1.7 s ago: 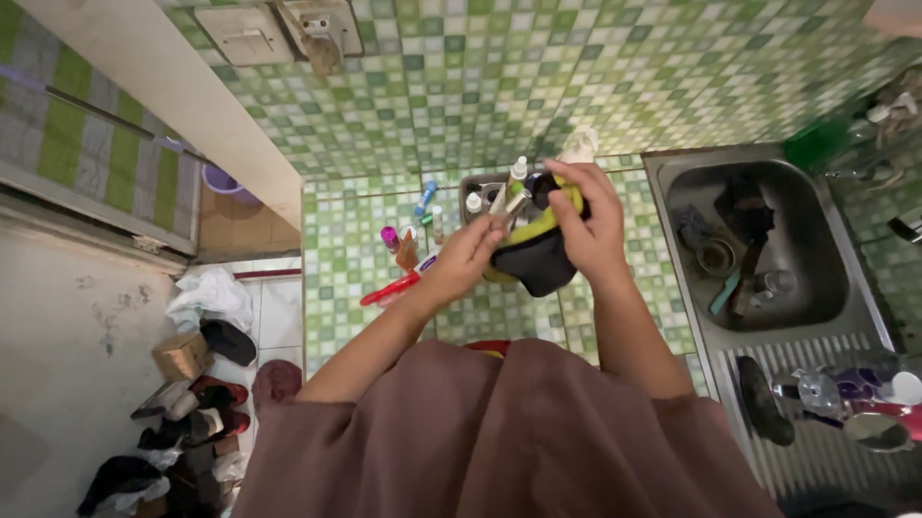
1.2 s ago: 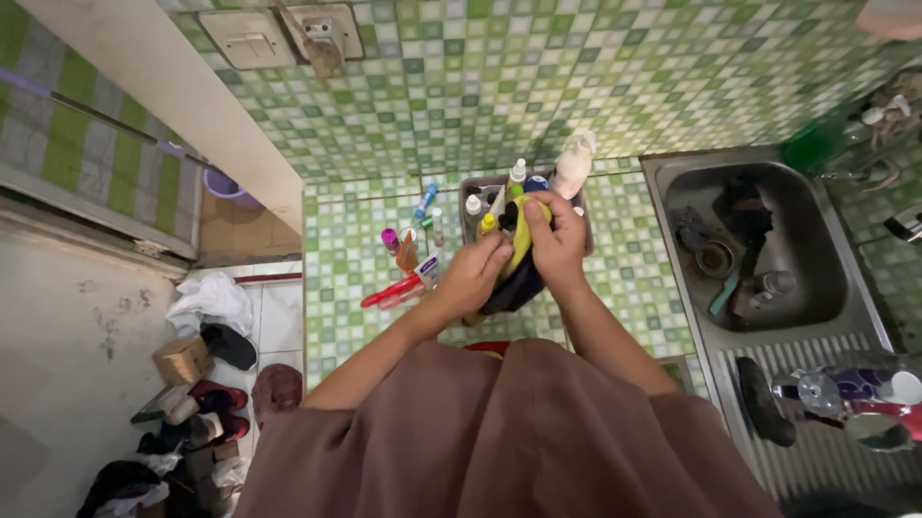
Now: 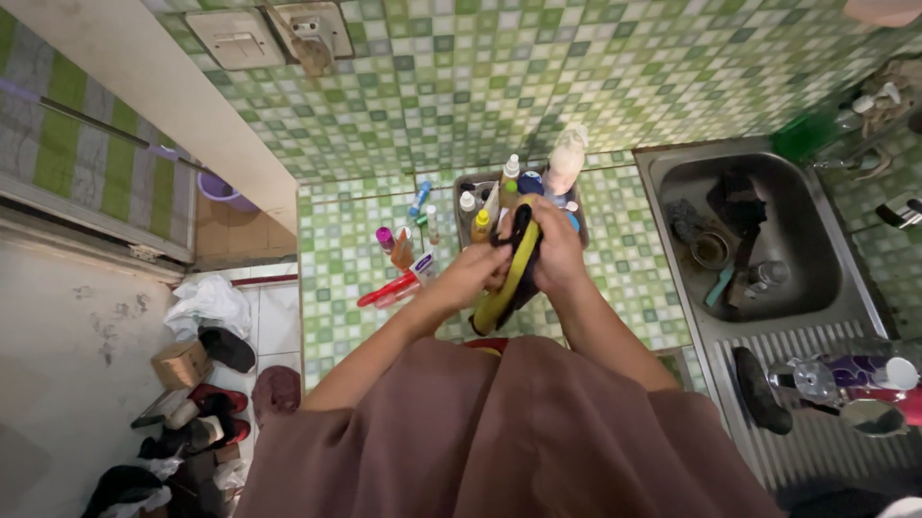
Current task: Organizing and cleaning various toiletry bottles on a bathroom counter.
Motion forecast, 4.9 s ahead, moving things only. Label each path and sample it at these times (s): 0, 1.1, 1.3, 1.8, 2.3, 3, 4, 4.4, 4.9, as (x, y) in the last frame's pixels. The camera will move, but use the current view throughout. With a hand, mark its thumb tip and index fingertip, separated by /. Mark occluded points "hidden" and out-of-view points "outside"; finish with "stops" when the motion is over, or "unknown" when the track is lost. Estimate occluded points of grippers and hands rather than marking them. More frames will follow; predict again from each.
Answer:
yellow and black cloth: (510, 273) (483, 281) (486, 291) (499, 272) (500, 294) (500, 283) (491, 305) (487, 300) (496, 299)
slim clear perfume vial with silver cap: (503, 227) (458, 186) (462, 183) (482, 183) (484, 199) (476, 206) (484, 213) (489, 215) (509, 236)
left hand: (505, 247)/(501, 272) (452, 205)/(488, 211) (448, 188)/(482, 207) (475, 202)/(509, 210) (486, 211)/(516, 218) (490, 216)/(502, 227) (491, 227)/(508, 234) (488, 223)/(501, 217) (510, 243)/(526, 244)
right hand: (535, 207)/(518, 212) (489, 247)/(494, 235) (500, 246)/(498, 240) (500, 240)/(505, 220) (516, 240)/(500, 245) (500, 255)/(500, 246) (499, 257)/(487, 257) (500, 259)/(497, 250) (514, 257)/(501, 231)

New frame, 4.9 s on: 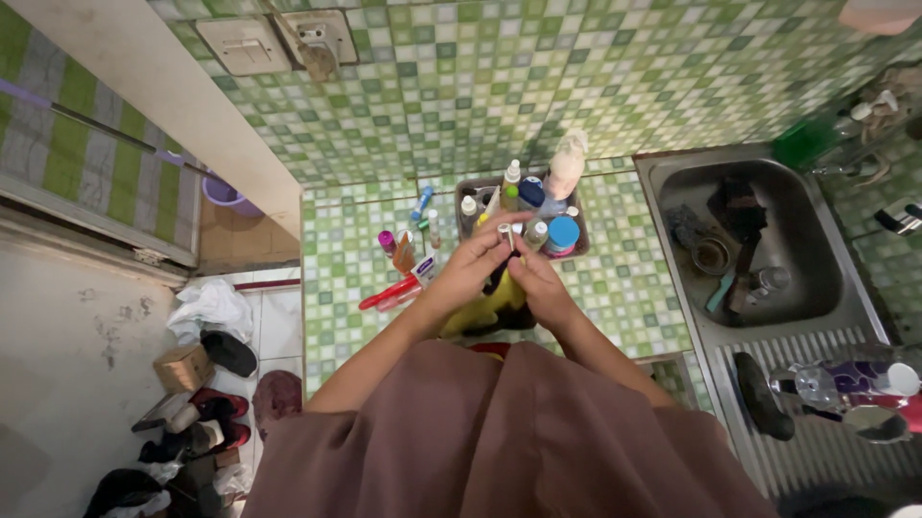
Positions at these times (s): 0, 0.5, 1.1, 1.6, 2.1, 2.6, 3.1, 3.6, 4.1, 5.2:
yellow and black cloth: (494, 302) (486, 297) (478, 307) (480, 314) (510, 299) (516, 322) (509, 323) (509, 319) (540, 309) (524, 303)
slim clear perfume vial with silver cap: (507, 239) (484, 225) (475, 221) (460, 242) (452, 263) (447, 278) (442, 290) hidden hidden (445, 267)
red lip tint tube with silver cap: hidden hidden hidden (487, 258) (487, 258) (487, 258) (465, 264) (483, 254) (543, 268) (515, 279)
left hand: (508, 246)/(524, 247) (477, 228)/(497, 236) (476, 234)/(493, 230) (449, 234)/(471, 233) (477, 276)/(475, 272) (485, 317)/(483, 315) (485, 298)/(481, 294) (468, 296)/(460, 293) (464, 287)/(461, 286) (520, 285)/(516, 269)
right hand: (512, 260)/(499, 234) (501, 263)/(483, 243) (495, 264)/(483, 246) (491, 283)/(484, 262) (525, 247)/(510, 228) (503, 277)/(502, 260) (475, 270)/(474, 266) (486, 260)/(491, 252) (541, 258)/(545, 244) (515, 255)/(512, 240)

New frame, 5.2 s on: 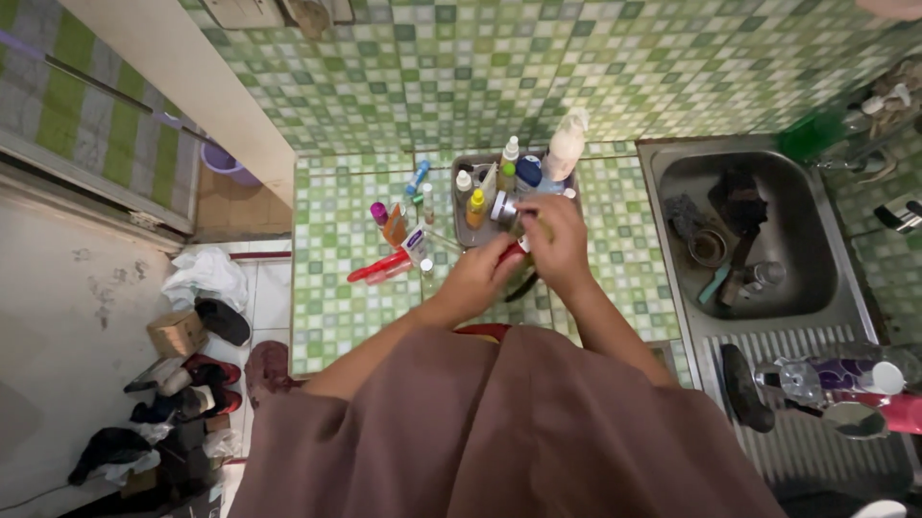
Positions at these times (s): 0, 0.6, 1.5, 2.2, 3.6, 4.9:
yellow and black cloth: (523, 279) (518, 273) (522, 234) (528, 251) (497, 264) (509, 265)
red lip tint tube with silver cap: (514, 252) (515, 235) (514, 229) (519, 226) (471, 228) (481, 207)
left hand: (520, 261)/(517, 245) (517, 244)/(514, 233) (517, 241)/(516, 237) (515, 244)/(511, 241) (484, 225)/(498, 215) (471, 188)/(491, 220)
right hand: (516, 230)/(514, 214) (548, 195)/(527, 184) (522, 211)/(522, 207) (544, 207)/(531, 205) (491, 250)/(487, 231) (505, 246)/(502, 232)

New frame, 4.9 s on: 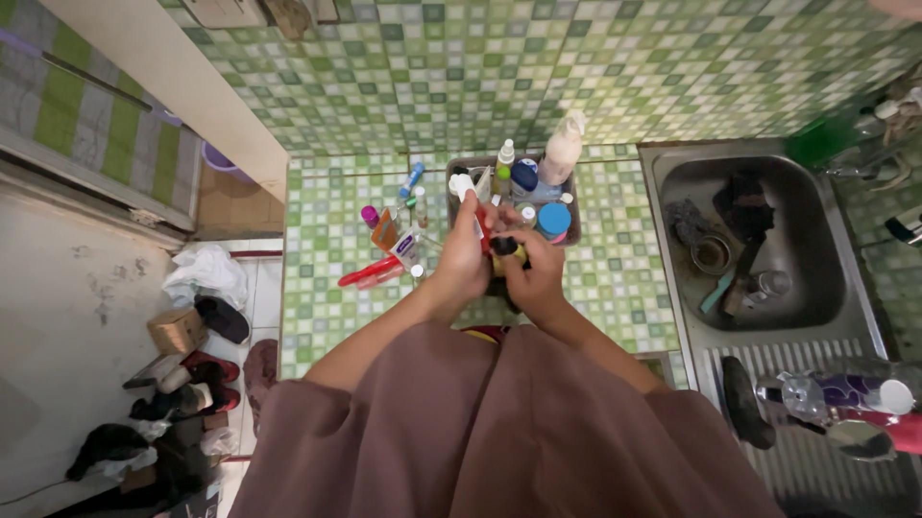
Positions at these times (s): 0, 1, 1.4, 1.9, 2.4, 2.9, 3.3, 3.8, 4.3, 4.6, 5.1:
red lip tint tube with silver cap: (474, 211) (468, 207) (469, 205) (474, 209) (462, 202) (476, 212) (480, 224) (494, 217) (499, 237) (488, 233) (486, 238)
left hand: (467, 192)/(487, 225) (451, 188)/(479, 211) (457, 189)/(486, 218) (467, 196)/(491, 222) (456, 194)/(496, 179) (474, 208)/(494, 175) (479, 212)/(514, 191) (489, 215)/(509, 194) (503, 235)/(520, 224) (487, 226)/(505, 213) (484, 235)/(496, 228)
right hand: (500, 250)/(497, 236) (514, 236)/(519, 223) (492, 248)/(505, 232) (508, 239)/(506, 227) (484, 256)/(478, 229) (487, 253)/(487, 237) (500, 250)/(496, 229) (507, 243)/(494, 237) (518, 239)/(519, 214) (516, 248)/(498, 226) (504, 243)/(492, 239)

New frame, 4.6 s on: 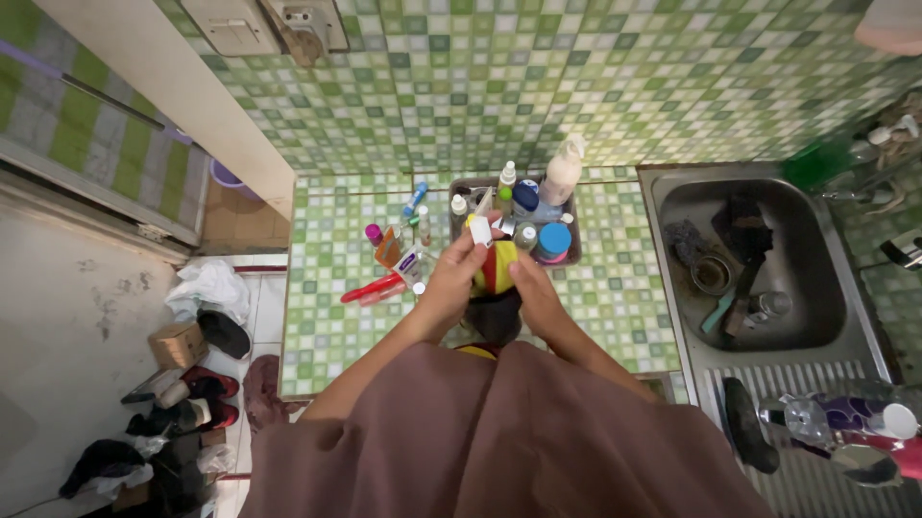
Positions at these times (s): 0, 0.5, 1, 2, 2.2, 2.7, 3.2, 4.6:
yellow and black cloth: (494, 292) (496, 294) (491, 294) (494, 296) (494, 295) (485, 299) (483, 298) (479, 306)
red lip tint tube with silver cap: (486, 250) (483, 255) (478, 242) (482, 253) (482, 252) (471, 249) (470, 249) (460, 252)
left hand: (485, 244)/(502, 231) (482, 252)/(494, 245) (481, 248)/(493, 239) (483, 256)/(496, 251) (484, 257)/(495, 250) (471, 248)/(484, 240) (472, 250)/(485, 241) (448, 242)/(474, 244)
right hand: (513, 265)/(495, 244) (501, 261)/(489, 256) (490, 274)/(490, 247) (493, 276)/(493, 266) (496, 269)/(493, 265) (486, 280)/(481, 256) (481, 283)/(475, 250) (482, 306)/(480, 283)

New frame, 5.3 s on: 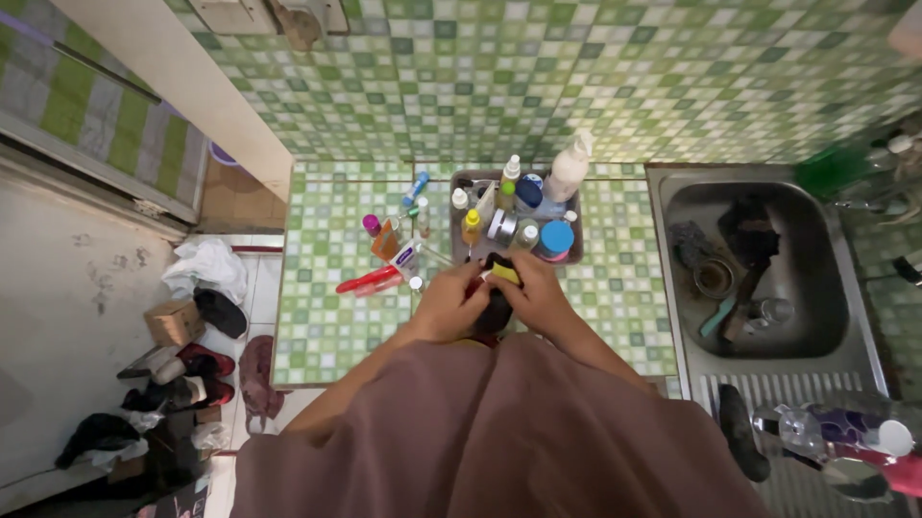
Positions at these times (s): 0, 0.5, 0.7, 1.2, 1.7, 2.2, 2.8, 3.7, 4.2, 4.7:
yellow and black cloth: (494, 295) (506, 290) (502, 296) (514, 292) (526, 288) (524, 305) (524, 301) (507, 267) (507, 282) (507, 276)
red lip tint tube with silver cap: (475, 283) (479, 281) (474, 295) (475, 298) (478, 289) (464, 298) (464, 298) hidden hidden hidden
small clear spray bottle with white top: (460, 204) (460, 204) (460, 204) (460, 204) (460, 204) (460, 205) (450, 185) (483, 243) stops
left hand: (487, 283)/(489, 271) (474, 285)/(472, 284) (467, 298)/(464, 292) (465, 301)/(464, 297) (469, 297)/(462, 291) (450, 199)/(449, 189) (451, 193)/(438, 172) (490, 244)/(499, 233) (498, 254)/(494, 236) (495, 254)/(491, 237)
right hand: (492, 277)/(498, 255) (518, 248)/(528, 234) (510, 258)/(500, 222) (517, 237)/(505, 214) (541, 233)/(528, 210) (496, 254)/(495, 225) (494, 253)/(496, 235) (524, 225)/(518, 204) (508, 245)/(501, 225) (529, 232)/(533, 213)

